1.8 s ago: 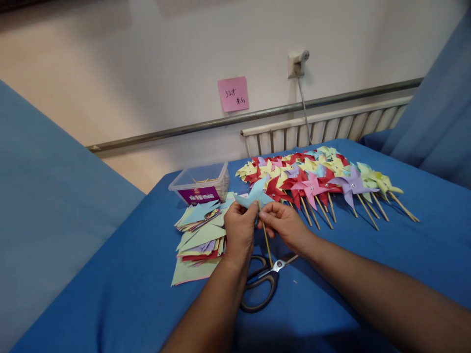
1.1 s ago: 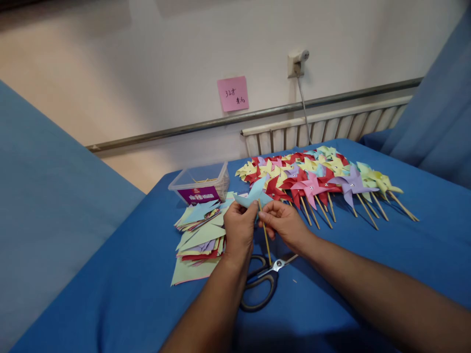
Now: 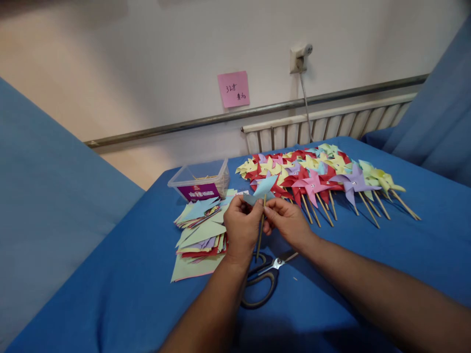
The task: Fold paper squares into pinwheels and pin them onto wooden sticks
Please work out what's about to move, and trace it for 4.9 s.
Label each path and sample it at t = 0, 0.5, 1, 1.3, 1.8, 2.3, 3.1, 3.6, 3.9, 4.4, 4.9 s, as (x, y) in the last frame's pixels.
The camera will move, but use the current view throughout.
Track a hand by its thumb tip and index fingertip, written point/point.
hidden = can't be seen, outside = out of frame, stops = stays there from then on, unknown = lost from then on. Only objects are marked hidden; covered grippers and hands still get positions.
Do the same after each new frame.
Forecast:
light blue paper pinwheel: (261, 192) (261, 192) (261, 193) (261, 193) (261, 193) (261, 193) (250, 194) (250, 195) (249, 195) (249, 194) (257, 194)
thin wooden stick: (261, 231) (260, 230) (260, 231) (261, 231) (261, 231) (262, 230) (268, 216) (270, 211) (272, 208) (272, 249) (277, 231)
left hand: (263, 200)/(256, 203) (262, 200)/(256, 204) (262, 201)/(256, 205) (262, 201)/(255, 204) (262, 201)/(255, 205) (260, 202)/(255, 204) (253, 197)/(247, 198) (256, 198)/(249, 197) (255, 197)/(249, 197) (251, 197)/(245, 200) (261, 201)/(254, 201)
right hand: (261, 208)/(262, 213) (260, 209)/(263, 213) (260, 209)/(265, 214) (260, 209)/(265, 215) (260, 209)/(265, 215) (259, 210)/(265, 216) (274, 196)/(276, 203) (278, 192)/(281, 198) (272, 207)/(269, 212) (254, 230)/(257, 226) (263, 206)/(266, 215)

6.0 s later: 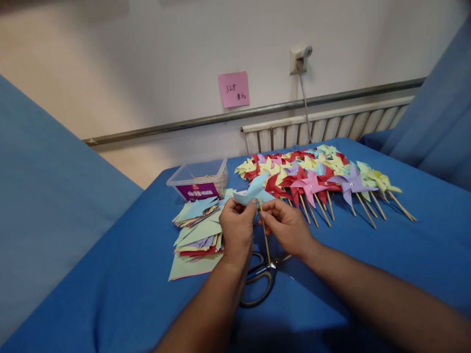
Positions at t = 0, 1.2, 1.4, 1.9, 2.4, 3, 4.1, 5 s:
light blue paper pinwheel: (255, 193) (260, 192) (261, 192) (261, 192) (261, 192) (261, 193) (258, 195) (266, 197)
left hand: (258, 199)/(251, 199) (260, 202)/(254, 205) (260, 202)/(254, 205) (262, 201)/(254, 204) (261, 202)/(254, 205) (261, 202)/(254, 205) (266, 203)/(256, 199) (273, 206)/(265, 198)
right hand: (259, 213)/(261, 216) (261, 211)/(262, 217) (260, 212)/(263, 217) (260, 210)/(264, 216) (259, 211)/(264, 216) (259, 211)/(264, 216) (261, 212)/(265, 217) (268, 200)/(271, 202)

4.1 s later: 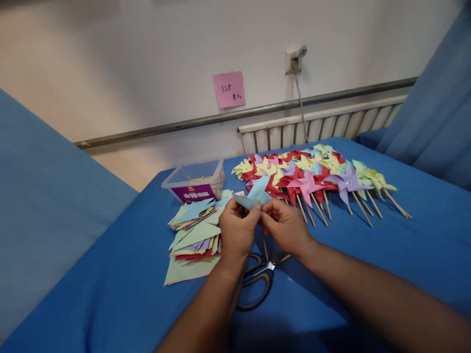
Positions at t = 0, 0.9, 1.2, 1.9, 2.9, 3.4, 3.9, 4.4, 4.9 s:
light blue paper pinwheel: (255, 196) (262, 198) (261, 199) (249, 194) (247, 189) (256, 190) (249, 196) (248, 197) (260, 205)
thin wooden stick: (263, 236) (266, 238) (264, 239) (259, 232) (267, 213) (272, 218) (265, 226) (259, 233) (265, 243)
left hand: (262, 205)/(252, 201) (269, 208)/(261, 199) (269, 208)/(260, 200) (254, 199)/(245, 196) (252, 199)/(243, 194) (239, 195)/(236, 189) (249, 197)/(244, 197) (250, 199)/(246, 195) (261, 205)/(258, 201)
right hand: (258, 214)/(261, 219) (264, 202)/(268, 203) (264, 202)/(266, 205) (252, 213)/(255, 217) (258, 201)/(265, 211) (263, 197)/(263, 209) (252, 216)/(255, 218) (254, 210)/(255, 217) (265, 201)/(263, 200)

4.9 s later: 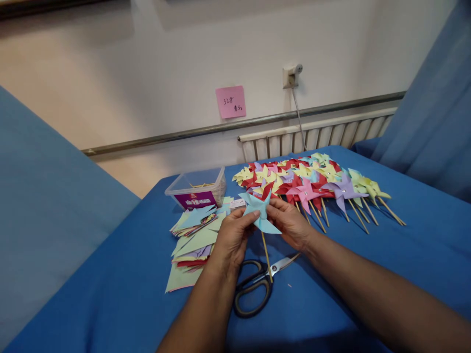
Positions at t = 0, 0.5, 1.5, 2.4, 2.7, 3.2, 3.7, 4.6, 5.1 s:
light blue paper pinwheel: (261, 212) (262, 213) (255, 212) (254, 211) (255, 210) (251, 209) (259, 210) (258, 209) (249, 206)
thin wooden stick: (266, 249) (266, 251) (263, 246) hidden hidden (258, 246) (264, 244) (274, 241) (258, 241)
left hand: (262, 212)/(259, 208) (263, 213)/(261, 210) (263, 213)/(258, 212) (259, 210)/(255, 209) (260, 209)/(254, 211) (256, 208)/(251, 209) (262, 213)/(259, 211) (261, 211)/(257, 214) (248, 205)/(241, 210)
right hand: (266, 208)/(264, 207) (271, 201)/(271, 206) (263, 214)/(257, 205) (253, 227)/(258, 197) (257, 220)/(262, 198) (253, 225)/(252, 228) (260, 211)/(258, 214) (260, 210)/(261, 217) (249, 226)/(251, 231)

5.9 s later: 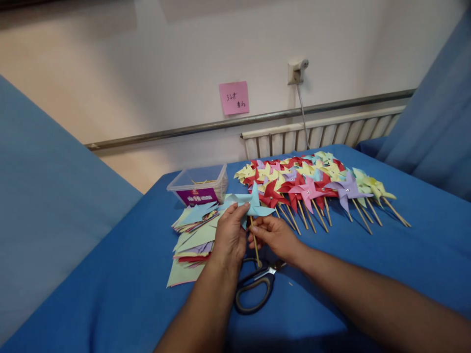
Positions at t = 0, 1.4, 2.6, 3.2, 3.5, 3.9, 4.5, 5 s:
light blue paper pinwheel: (252, 205) (291, 194) (297, 195) stops
thin wooden stick: (255, 239) (305, 230) hidden (312, 222) stops
light blue slit paper square: (198, 213) (198, 213) (198, 213) (198, 213) (198, 213) (197, 211) (195, 211) (174, 190)
left hand: (252, 203)/(247, 206) (265, 206)/(265, 202) (244, 201)/(240, 197) (214, 196)/(209, 193) (199, 205)/(196, 203) (210, 219)/(199, 219) (196, 216)/(198, 220) (178, 203)/(177, 203)
right hand: (248, 228)/(251, 231) (290, 217)/(295, 222) (278, 211)/(279, 220) (241, 222)/(246, 231) (237, 229)/(240, 236) (232, 237)/(236, 243) (234, 246)/(235, 252) (234, 230)/(234, 243)

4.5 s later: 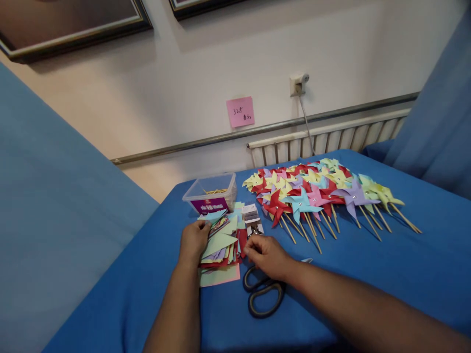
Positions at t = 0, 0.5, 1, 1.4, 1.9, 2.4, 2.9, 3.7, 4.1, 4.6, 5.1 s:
light blue slit paper square: (211, 219) (195, 202) (278, 210) (271, 208) (266, 212) (272, 211) (270, 217) (269, 217) (271, 208) (262, 213) (257, 214)
left hand: (211, 222)/(212, 227) (196, 212)/(194, 211) (257, 217)/(267, 212) (256, 213)/(258, 210) (262, 216)/(262, 214) (247, 229)/(240, 215) (237, 252)/(235, 231) (244, 238)/(238, 224) (265, 209)/(262, 208) (263, 214)/(260, 209) (259, 214)/(257, 209)
right hand: (246, 251)/(248, 257) (247, 236)/(247, 248) (280, 200)/(271, 201) (272, 209)/(270, 206) (273, 211)/(273, 213) (279, 205)/(277, 203) (276, 209)/(274, 208) (275, 209)/(273, 208) (272, 210)/(271, 207) (267, 215)/(268, 213) (268, 215)/(270, 218)

